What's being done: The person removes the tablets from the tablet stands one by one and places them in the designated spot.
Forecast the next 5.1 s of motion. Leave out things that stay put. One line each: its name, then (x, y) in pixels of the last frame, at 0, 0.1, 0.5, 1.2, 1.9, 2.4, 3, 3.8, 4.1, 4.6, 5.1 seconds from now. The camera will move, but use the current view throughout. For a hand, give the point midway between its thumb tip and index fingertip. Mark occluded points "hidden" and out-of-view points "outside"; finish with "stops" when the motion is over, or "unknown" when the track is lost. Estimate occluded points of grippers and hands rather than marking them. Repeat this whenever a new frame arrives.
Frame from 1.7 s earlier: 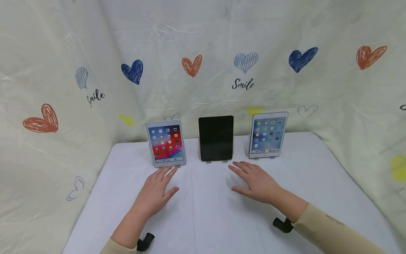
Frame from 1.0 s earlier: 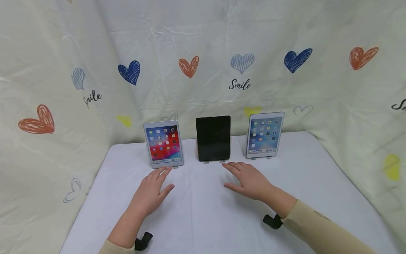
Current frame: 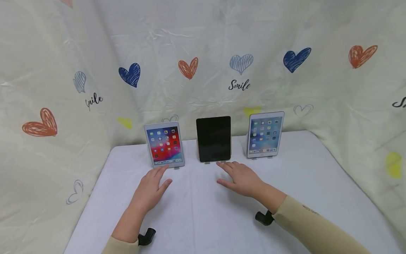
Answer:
left hand: (175, 174) (175, 173) (174, 171) (172, 166) (165, 164) (159, 161) (156, 160) (153, 157) (153, 154) (154, 149) (155, 147)
right hand: (222, 173) (222, 173) (220, 172) (215, 170) (209, 168) (204, 166) (201, 162) (192, 158) (191, 154) (188, 151) (186, 146)

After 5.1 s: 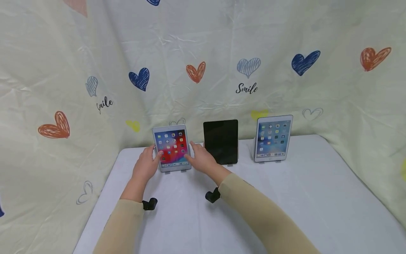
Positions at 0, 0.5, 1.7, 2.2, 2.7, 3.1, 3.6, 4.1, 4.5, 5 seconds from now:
white tablet with red wallpaper: (172, 148) (172, 148) (172, 149) (171, 149) (172, 150) (174, 150) (175, 152) (175, 158) (176, 161) (180, 163)
left hand: (163, 149) (163, 150) (159, 150) (159, 149) (159, 150) (161, 150) (162, 152) (161, 158) (161, 162) (165, 163)
right hand: (193, 149) (191, 148) (193, 147) (193, 145) (194, 146) (197, 145) (199, 148) (200, 152) (200, 155) (205, 157)

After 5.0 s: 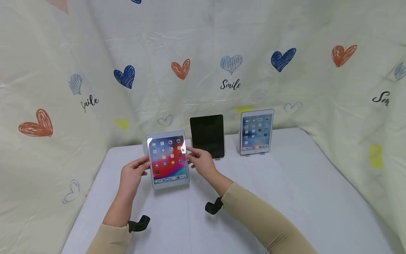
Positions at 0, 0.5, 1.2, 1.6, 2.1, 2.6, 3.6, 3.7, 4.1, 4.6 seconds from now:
white tablet with red wallpaper: (168, 159) (168, 161) (167, 164) (164, 167) (163, 176) (164, 185) (161, 193) stops
left hand: (153, 159) (153, 161) (152, 163) (149, 167) (148, 174) (150, 185) (149, 192) stops
right hand: (192, 151) (191, 153) (190, 155) (187, 159) (184, 169) (185, 181) (183, 188) stops

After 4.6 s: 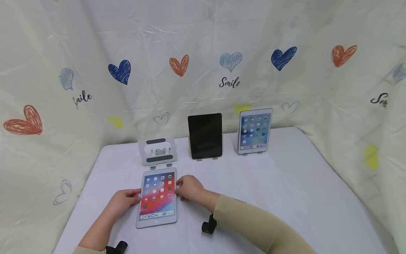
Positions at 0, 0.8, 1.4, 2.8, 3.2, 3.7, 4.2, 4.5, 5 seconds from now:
left hand: (146, 195) (145, 196) (145, 195) (166, 180) (177, 174) (184, 168) (188, 160) (189, 154) (194, 147)
right hand: (180, 189) (180, 189) (181, 189) (204, 178) (215, 169) (227, 162) (232, 157) (233, 152) (231, 145)

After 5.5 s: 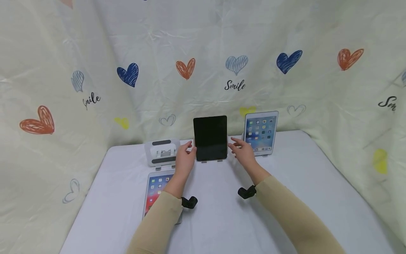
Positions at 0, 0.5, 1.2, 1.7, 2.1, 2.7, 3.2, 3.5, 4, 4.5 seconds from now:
right hand: (236, 141) (233, 136) (231, 134) (231, 134) (231, 135) stops

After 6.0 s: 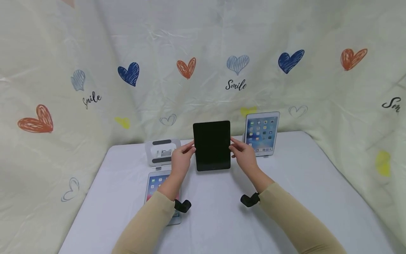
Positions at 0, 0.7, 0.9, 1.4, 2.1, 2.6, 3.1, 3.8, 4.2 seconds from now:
black tablet: (212, 145) (212, 153) (213, 156) (214, 159) (216, 169) (216, 176) (217, 182) (218, 187) (218, 190)
left hand: (200, 145) (200, 151) (201, 153) (201, 157) (203, 166) (203, 172) (204, 179) (205, 185) (205, 189)
right hand: (235, 142) (235, 148) (236, 150) (237, 154) (238, 164) (239, 170) (239, 176) (239, 181) (239, 183)

